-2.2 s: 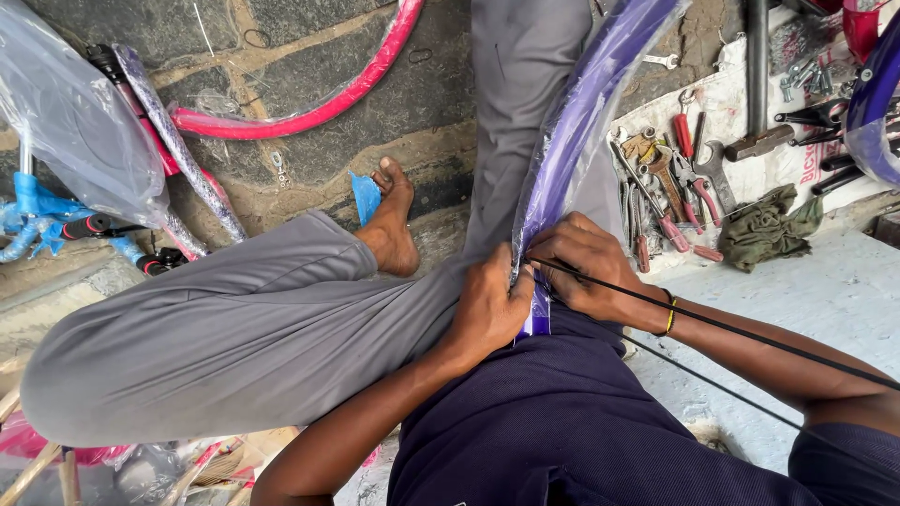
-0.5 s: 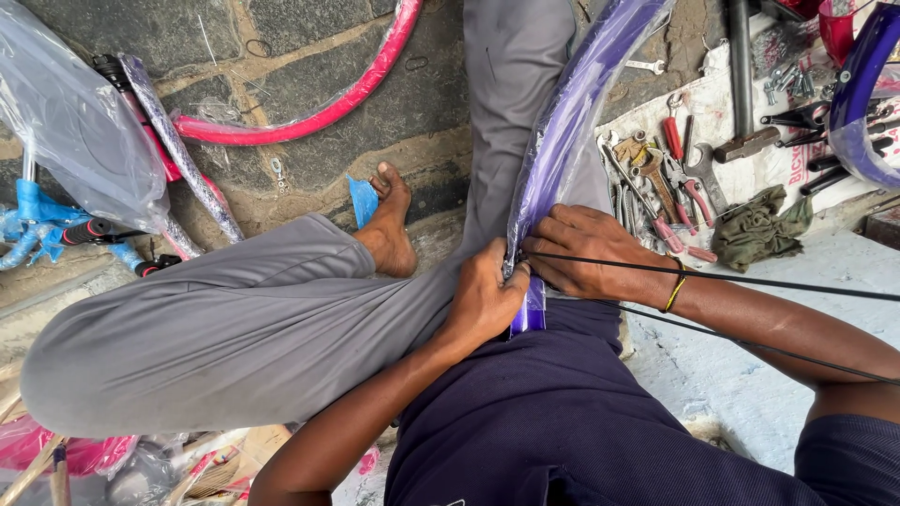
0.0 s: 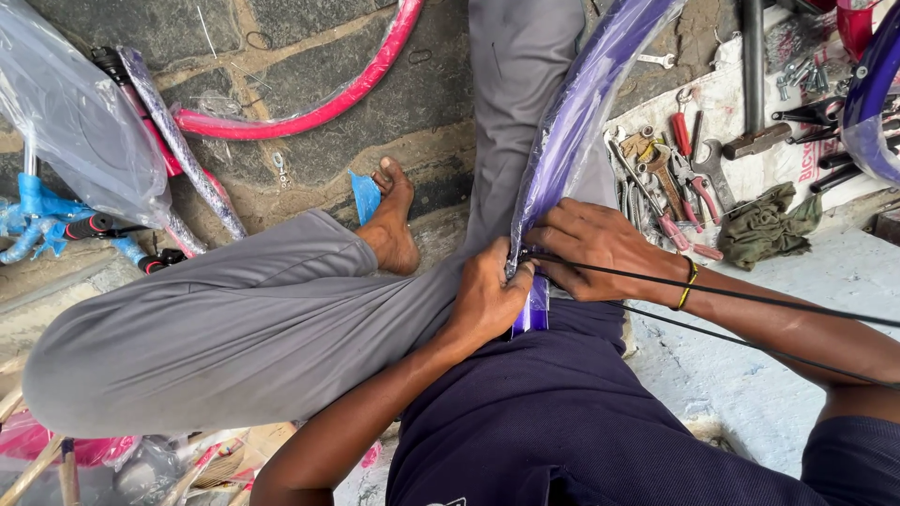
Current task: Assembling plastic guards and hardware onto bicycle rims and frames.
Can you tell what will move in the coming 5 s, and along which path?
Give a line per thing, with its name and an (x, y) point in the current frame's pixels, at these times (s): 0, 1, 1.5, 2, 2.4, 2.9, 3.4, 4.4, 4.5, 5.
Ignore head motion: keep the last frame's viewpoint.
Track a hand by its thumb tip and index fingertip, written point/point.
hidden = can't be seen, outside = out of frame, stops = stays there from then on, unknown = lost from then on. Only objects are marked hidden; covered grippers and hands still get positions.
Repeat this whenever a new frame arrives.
purple plastic-wrapped mudguard: (570, 119) (565, 122) (561, 125) stops
black wire mudguard stay: (703, 288) (703, 290) (703, 282) (700, 279) (701, 277) (703, 274) (704, 279) (699, 215) (698, 205) (701, 197)
left hand: (529, 263)/(518, 269) (525, 258)/(517, 261) (530, 260)/(519, 261) (535, 262)/(528, 255) (532, 261)/(532, 250) (533, 262)/(534, 253) stops

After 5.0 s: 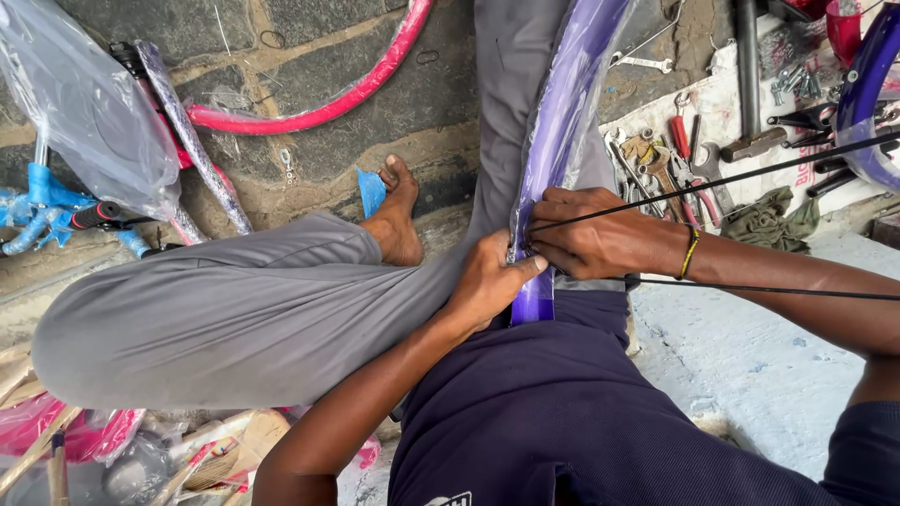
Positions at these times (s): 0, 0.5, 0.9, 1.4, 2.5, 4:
purple plastic-wrapped mudguard: (561, 119) (555, 120) (556, 118) (563, 95) (551, 102) (559, 118)
black wire mudguard stay: (703, 186) (697, 179) (691, 162) (691, 234) (684, 322) (692, 289)
right hand: (545, 254)/(534, 242) (544, 254)/(533, 240) (544, 251)/(535, 235) (579, 156)/(558, 163) (521, 187)/(514, 182) (546, 260)/(527, 249)

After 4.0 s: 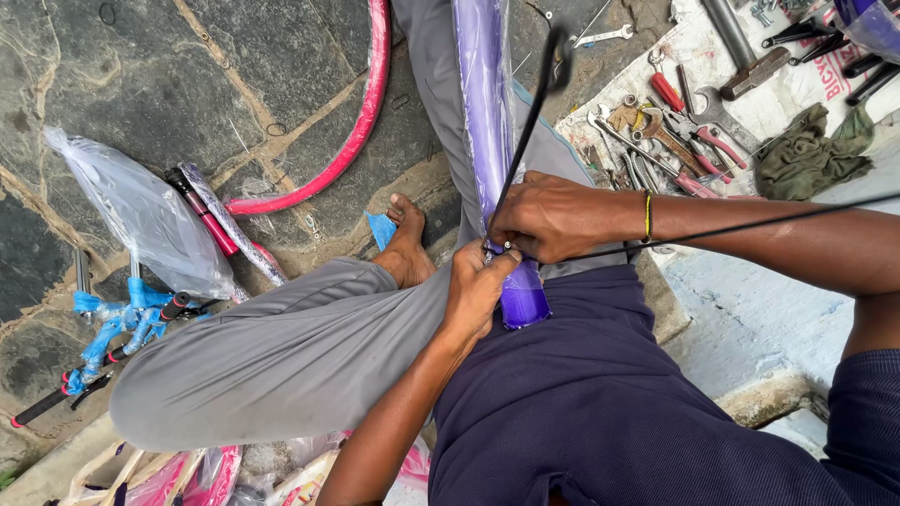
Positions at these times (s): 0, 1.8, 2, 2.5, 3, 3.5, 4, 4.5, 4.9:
purple plastic-wrapped mudguard: (489, 119) (492, 132) (495, 141) (483, 125) (486, 128) (468, 131) (413, 164) (356, 170) (317, 182)
black wire mudguard stay: (675, 239) (682, 223) (682, 228) (673, 219) (658, 183) (580, 210) (476, 159) (418, 149) (396, 114)
left hand: (517, 251)/(523, 254) (518, 248)/(524, 246) (517, 245)/(522, 243) (518, 245)/(519, 244) (520, 242)/(520, 241) (493, 250)/(500, 246) (448, 300)/(449, 305) (399, 298)/(391, 279) (445, 266)/(411, 243)
right hand: (517, 250)/(499, 245) (502, 11)/(497, 10) (498, 82)/(502, 73) (506, 232)/(499, 227) (511, 236)/(503, 232) (536, 234)/(488, 243) (476, 303)/(445, 297) (445, 286)/(427, 272) (450, 268)/(417, 245)

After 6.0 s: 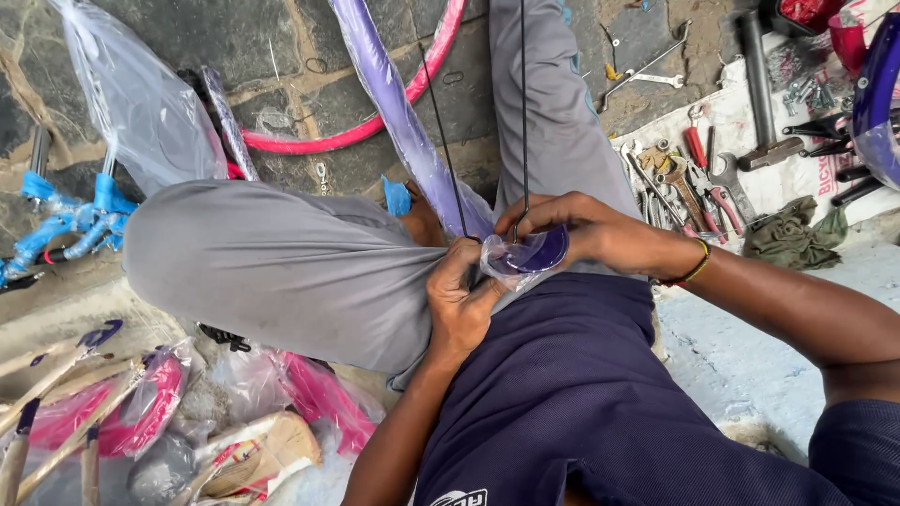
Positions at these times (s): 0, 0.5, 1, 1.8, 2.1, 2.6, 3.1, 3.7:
purple plastic-wrapped mudguard: (405, 129) (407, 139) (401, 129) (407, 107) (394, 114) (425, 99) (458, 57) (460, 139)
black wire mudguard stay: (525, 119) (526, 125) (512, 121) (528, 107) (527, 121) (523, 104) (412, 61) (544, 140)
left hand: (516, 271)/(502, 260) (518, 274)/(503, 262) (513, 270)/(503, 261) (516, 289)/(514, 276) (521, 291)/(519, 281) (511, 294)/(512, 286) (514, 310)/(512, 292) (510, 306)/(505, 281)
right hand: (540, 262)/(515, 252) (557, 235)/(525, 243) (483, 162)/(429, 152) (499, 213)/(434, 174) (494, 212)/(434, 191) (498, 213)/(432, 198) (493, 212)/(436, 201) (509, 227)/(450, 215)

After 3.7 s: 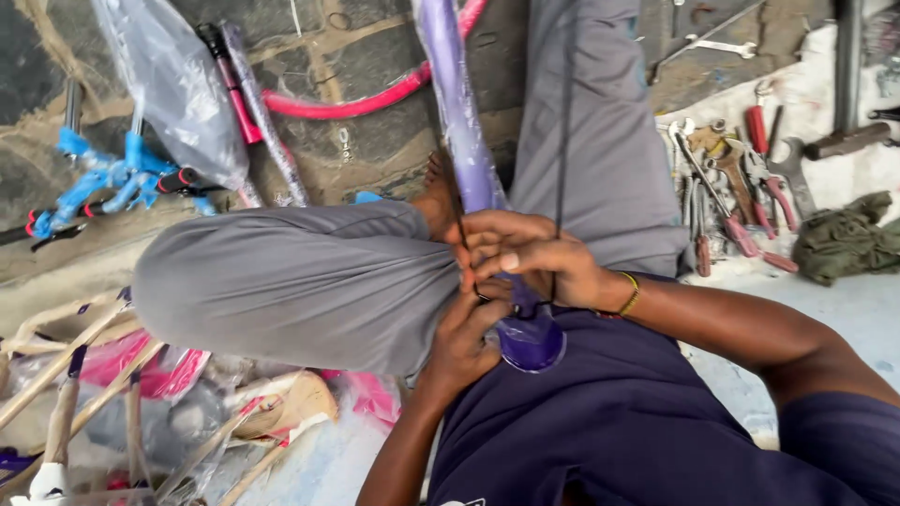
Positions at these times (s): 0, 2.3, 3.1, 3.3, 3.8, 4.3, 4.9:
purple plastic-wrapped mudguard: (467, 148) (380, 36) (436, 109) (435, 117) (445, 129) (448, 131) (451, 117)
black wire mudguard stay: (564, 155) (462, 128) (286, 153) (291, 146) (283, 149) (294, 142) (288, 161)
left hand: (510, 324)/(506, 304) (489, 248)/(469, 240) (498, 274)/(487, 270) (515, 284)/(492, 274) (511, 287)/(494, 281) (519, 297)/(499, 283) (509, 292)/(497, 287)
right hand: (509, 265)/(450, 237) outside (493, 252)/(487, 259) (494, 262)/(491, 269) (499, 260)/(494, 272) (501, 266)/(495, 268) (491, 270)/(474, 272)

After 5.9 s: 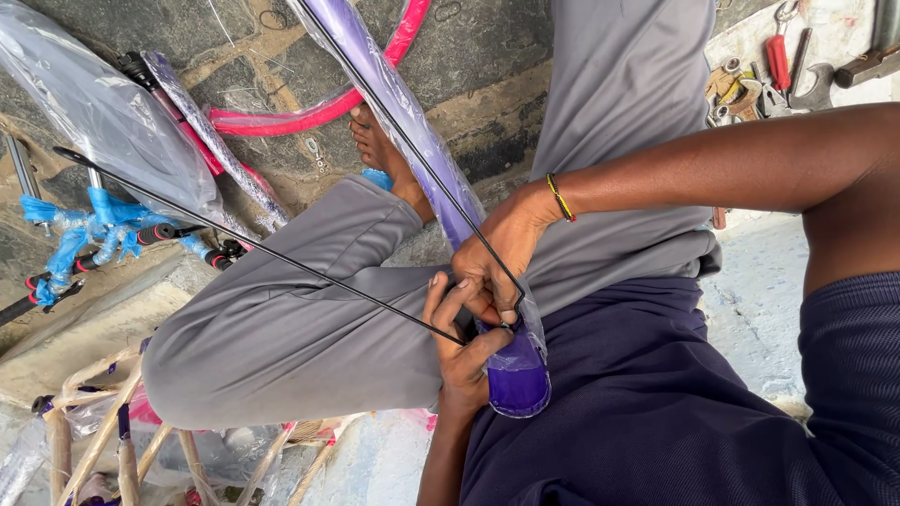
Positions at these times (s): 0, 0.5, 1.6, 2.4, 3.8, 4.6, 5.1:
purple plastic-wrapped mudguard: (429, 162) (429, 163) (428, 161) (432, 161) (429, 160) (423, 159) (410, 141)
black wire mudguard stay: (274, 253) (274, 254) (272, 253) (273, 259) (270, 253) (295, 274) (275, 257)
left hand: (528, 337)/(511, 337) (528, 339)/(510, 338) (530, 339)/(511, 340) (526, 335)/(510, 337) (529, 336)/(510, 336) (513, 332)/(505, 336) (509, 330)/(494, 326)
right hand: (517, 326)/(512, 324) (514, 324)/(507, 324) (514, 323)/(504, 329) (514, 317)/(505, 325) (514, 324)/(506, 326) (500, 300)/(499, 316) (418, 241)/(352, 248)

